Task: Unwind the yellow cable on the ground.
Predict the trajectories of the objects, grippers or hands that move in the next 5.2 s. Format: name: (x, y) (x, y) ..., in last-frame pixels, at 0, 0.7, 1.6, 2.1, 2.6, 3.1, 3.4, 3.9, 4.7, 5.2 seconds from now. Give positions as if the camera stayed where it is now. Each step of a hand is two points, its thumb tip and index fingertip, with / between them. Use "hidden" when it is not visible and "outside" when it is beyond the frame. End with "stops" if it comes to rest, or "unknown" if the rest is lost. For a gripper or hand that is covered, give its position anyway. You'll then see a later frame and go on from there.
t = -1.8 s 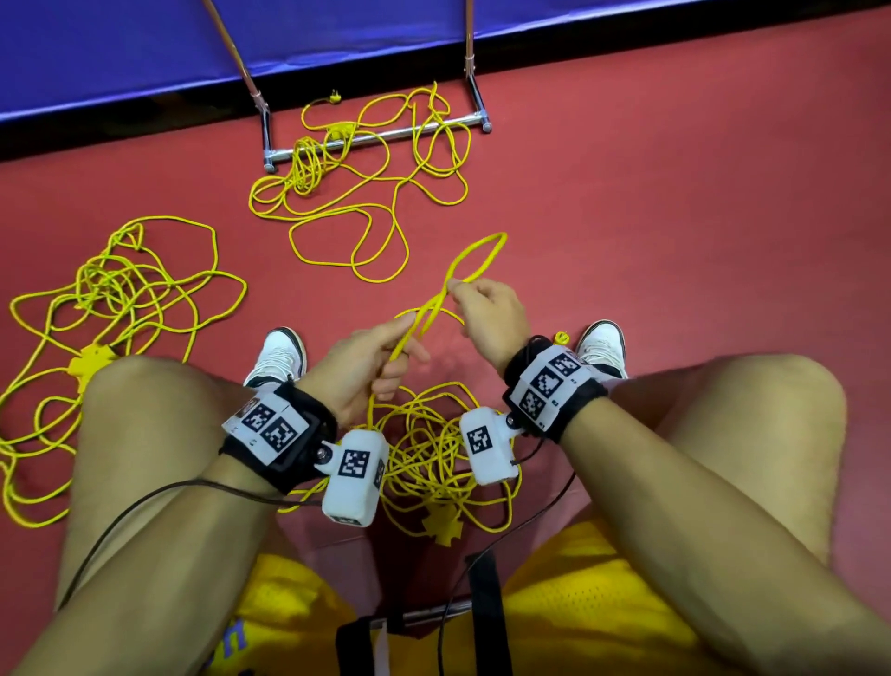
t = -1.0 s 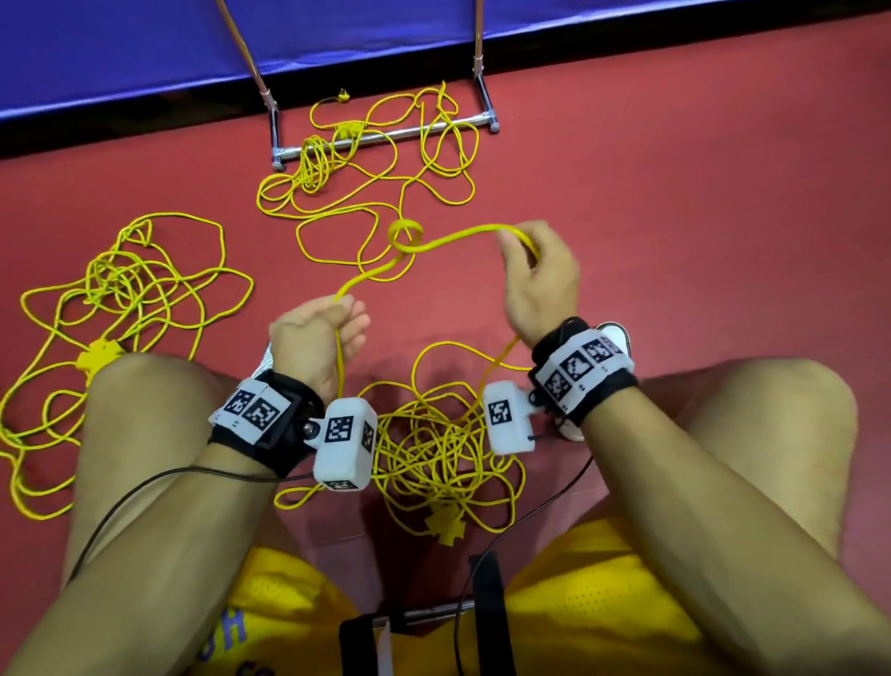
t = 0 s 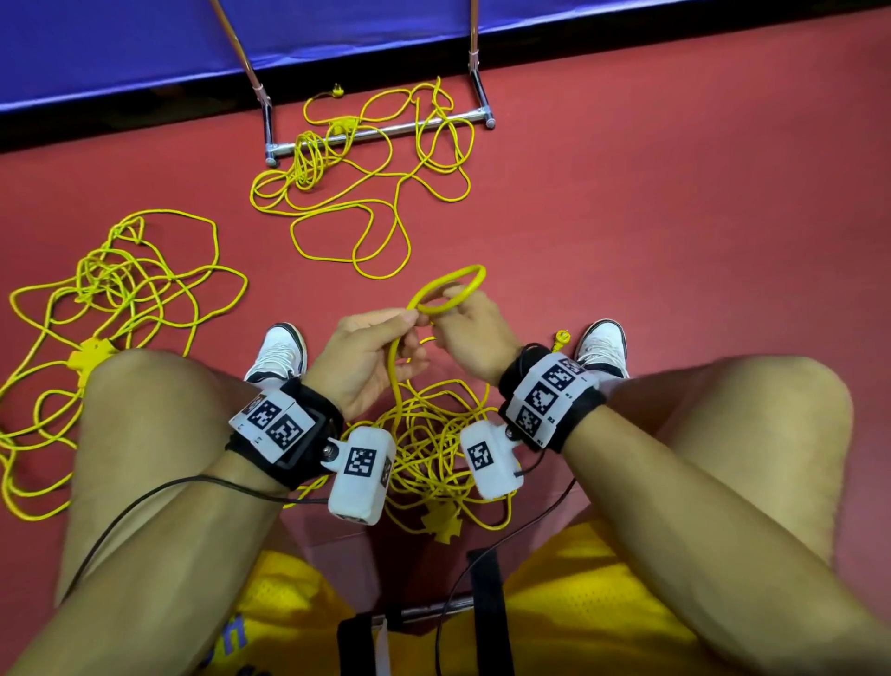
yellow extension cable: (432, 425) (428, 422) (427, 436) (427, 425) (424, 436) (429, 442) (434, 435) (413, 467) (379, 492) (384, 472)
left hand: (415, 316)/(430, 324) (387, 303)/(391, 337) (436, 368)/(452, 378) (357, 283)/(391, 310) (324, 308)/(349, 303) (444, 370)/(458, 384) (425, 340)/(435, 360) (383, 312)/(391, 315) (334, 330)/(365, 363) (351, 330)/(363, 331)
right hand: (431, 311)/(419, 319) (515, 268)/(518, 252) (452, 287)/(446, 300) (410, 356)/(379, 325) (418, 380)/(401, 382) (432, 310)/(428, 327) (450, 301)/(438, 286) (422, 390)/(417, 401) (366, 324)/(359, 367) (356, 347)/(368, 382)

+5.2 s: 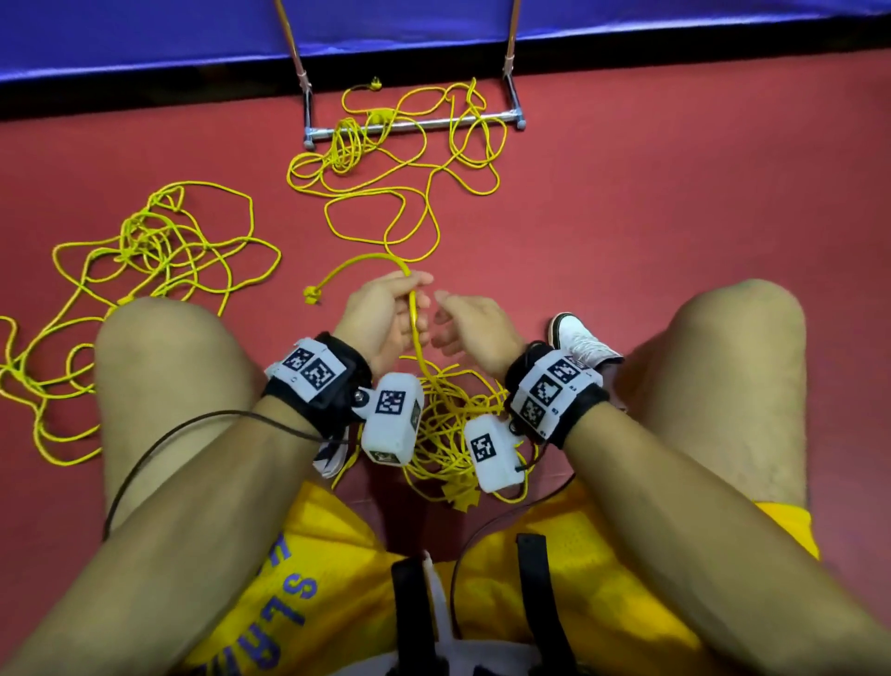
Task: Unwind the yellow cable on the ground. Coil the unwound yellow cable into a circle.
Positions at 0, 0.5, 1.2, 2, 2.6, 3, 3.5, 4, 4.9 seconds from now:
yellow extension cable: (440, 411) (455, 411) (460, 401) (444, 408) (456, 414) (460, 413) (449, 394) (435, 395) (464, 402)
left hand: (419, 279)/(431, 280) (474, 359)/(485, 358) (441, 277)/(426, 315) (365, 223)/(297, 193) (456, 279)/(444, 321) (472, 300)/(450, 331) (414, 227)/(411, 265) (322, 186)/(351, 173) (468, 266)/(452, 318)
right hand: (427, 291)/(430, 329) (466, 266)/(463, 281) (489, 276)/(481, 277) (480, 317)/(485, 337) (433, 341)/(460, 340) (483, 310)/(503, 299) (484, 303)/(494, 326) (459, 329)/(465, 332) (445, 328)/(472, 316)

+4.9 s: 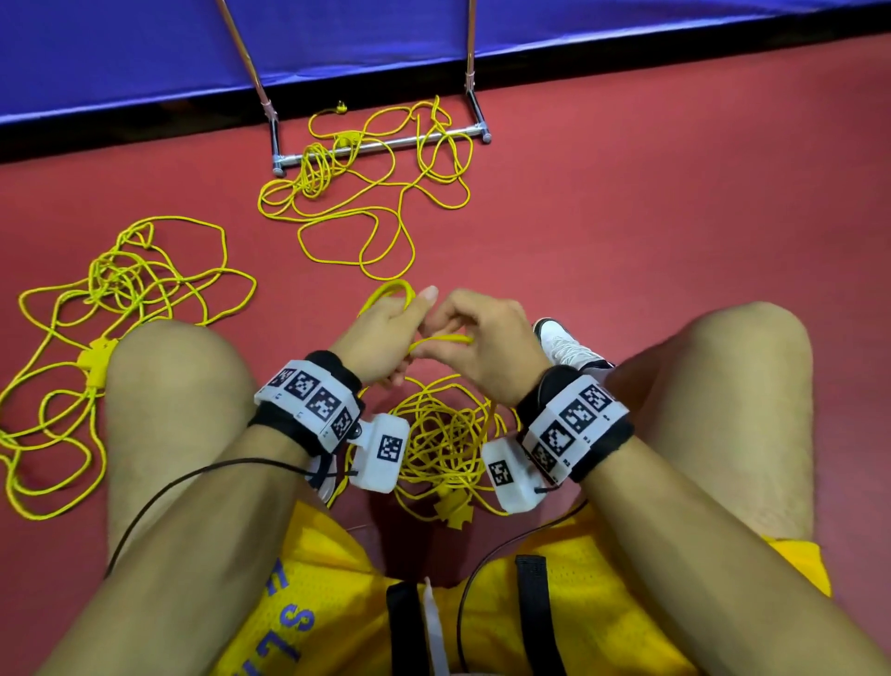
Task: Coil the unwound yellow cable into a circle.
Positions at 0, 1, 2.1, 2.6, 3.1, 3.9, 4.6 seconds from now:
yellow extension cable: (439, 422) (426, 412) (421, 419) (428, 419) (442, 419) (427, 401) (422, 414)
left hand: (433, 286)/(422, 338) (385, 259)/(384, 300) (260, 214)/(300, 231) (426, 287)/(397, 264) (445, 332)/(412, 336) (372, 239)/(401, 303) (330, 229)/(318, 241)
right hand: (413, 350)/(440, 336) (477, 272)/(466, 302) (456, 376)/(458, 375) (425, 361)/(416, 360) (433, 335)/(469, 352) (443, 321)/(464, 385) (444, 356)/(446, 362)

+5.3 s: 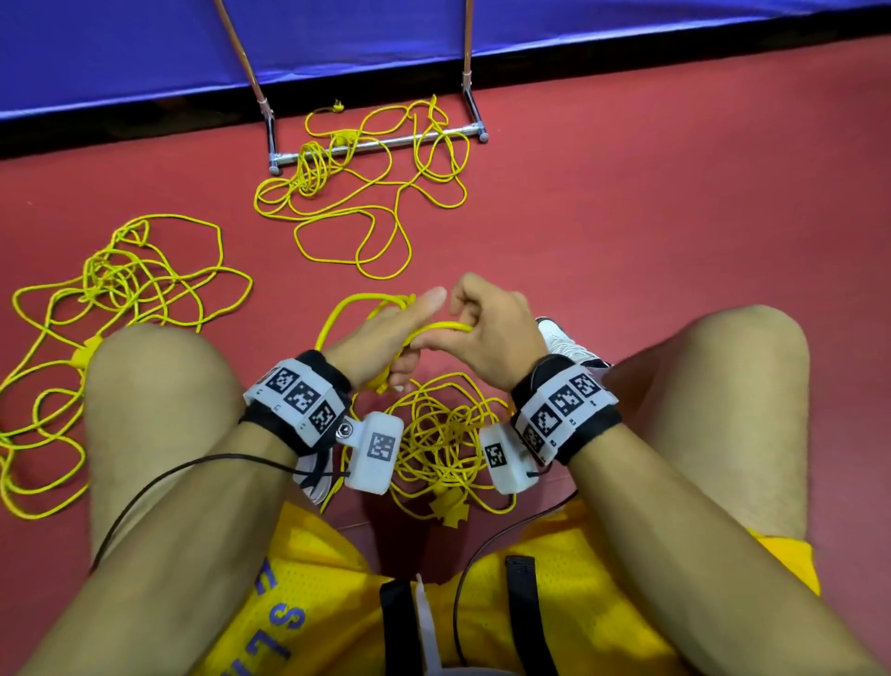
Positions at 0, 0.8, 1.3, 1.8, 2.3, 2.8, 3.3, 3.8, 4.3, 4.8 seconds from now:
yellow extension cable: (434, 418) (427, 399) (428, 400) (423, 380) (402, 399) (407, 404) (413, 405) (428, 419) (430, 413) (422, 388)
left hand: (447, 295)/(424, 348) (428, 298)/(415, 319) (427, 291)/(409, 312) (366, 240)/(370, 289) (260, 241)/(298, 254) (237, 235)/(275, 246) (338, 242)/(333, 250) (438, 298)/(412, 354) (451, 304)/(427, 352) (429, 313)/(424, 312)
right hand: (419, 334)/(457, 314) (426, 319)/(421, 332) (424, 308)/(437, 332) (461, 287)/(471, 326) (438, 360)/(457, 372) (457, 340)/(479, 363) (416, 337)/(421, 347) (441, 335)/(431, 328) (426, 321)/(425, 307) (450, 337)/(453, 329)

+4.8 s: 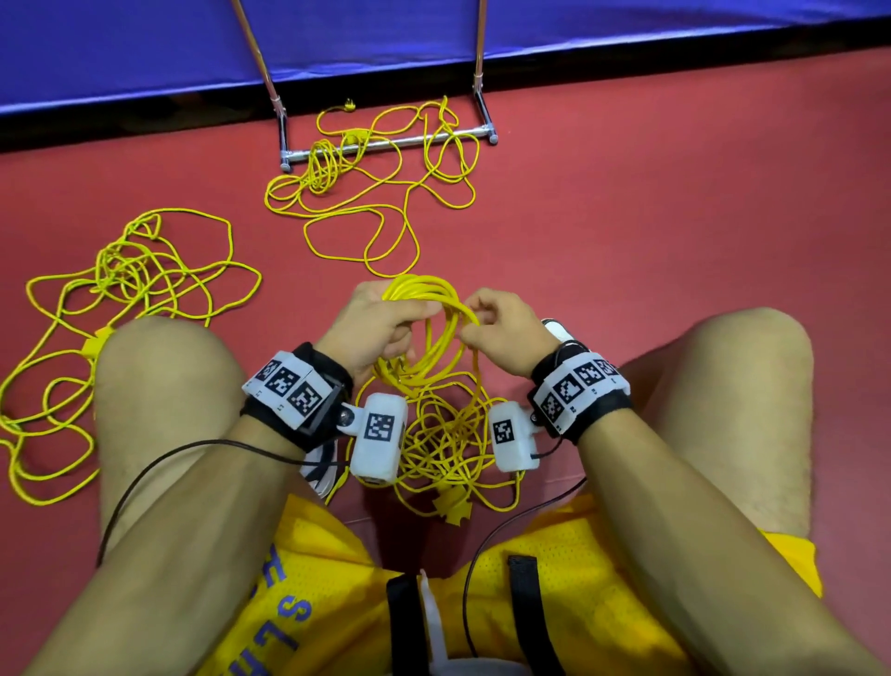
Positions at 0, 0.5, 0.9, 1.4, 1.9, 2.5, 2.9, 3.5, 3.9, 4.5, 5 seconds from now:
yellow extension cable: (432, 383) (420, 382) (423, 381) (410, 395) (419, 399) (438, 398) (429, 379) (409, 378) (400, 366) (422, 387) (421, 389)
left hand: (440, 309)/(435, 308) (375, 249)/(372, 289) (352, 237)/(371, 278) (302, 229)/(312, 232) (418, 294)/(396, 280) (457, 360)/(437, 352) (411, 283)/(411, 301) (326, 237)/(337, 244) (351, 232)/(333, 200) (442, 305)/(404, 344) (411, 346)/(420, 334)
right hand: (460, 334)/(463, 326) (459, 304)/(471, 339) (466, 300)/(478, 343) (466, 385)/(472, 398) (437, 364)/(424, 368) (507, 315)/(496, 289) (453, 358)/(468, 375) (506, 356)/(493, 337) (438, 404)/(411, 376) (464, 371)/(426, 347) (526, 298)/(505, 282)

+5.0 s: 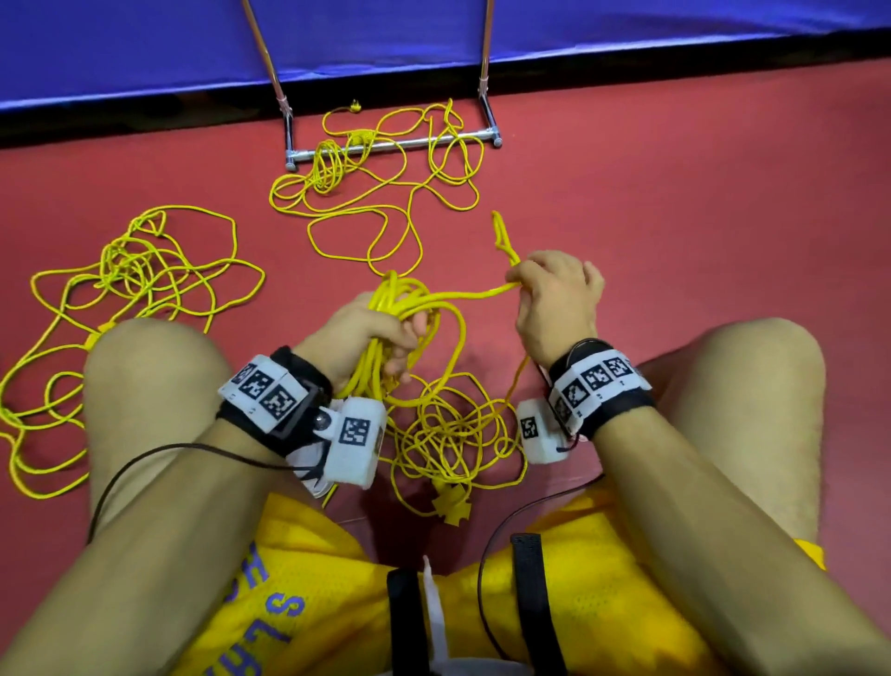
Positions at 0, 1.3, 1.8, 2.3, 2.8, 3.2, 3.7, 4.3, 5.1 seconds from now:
yellow extension cable: (425, 387) (409, 382) (436, 390) (445, 377) (438, 371) (412, 347) (412, 341) (405, 333) (397, 330)
left hand: (416, 343)/(425, 332) (316, 252)/(314, 268) (451, 315)/(426, 337) (460, 307)/(452, 328) (420, 262)/(415, 286) (341, 228)/(347, 264) (336, 228)/(347, 265) (316, 231)/(329, 261) (305, 212)/(330, 250)
right hand: (529, 299)/(509, 283) (549, 328)/(552, 329) (434, 359)/(437, 288) (453, 300)/(450, 313) (447, 298)/(456, 339) (489, 277)/(489, 310) (427, 340)/(463, 327) (459, 300)/(487, 329) (460, 332)/(470, 376)

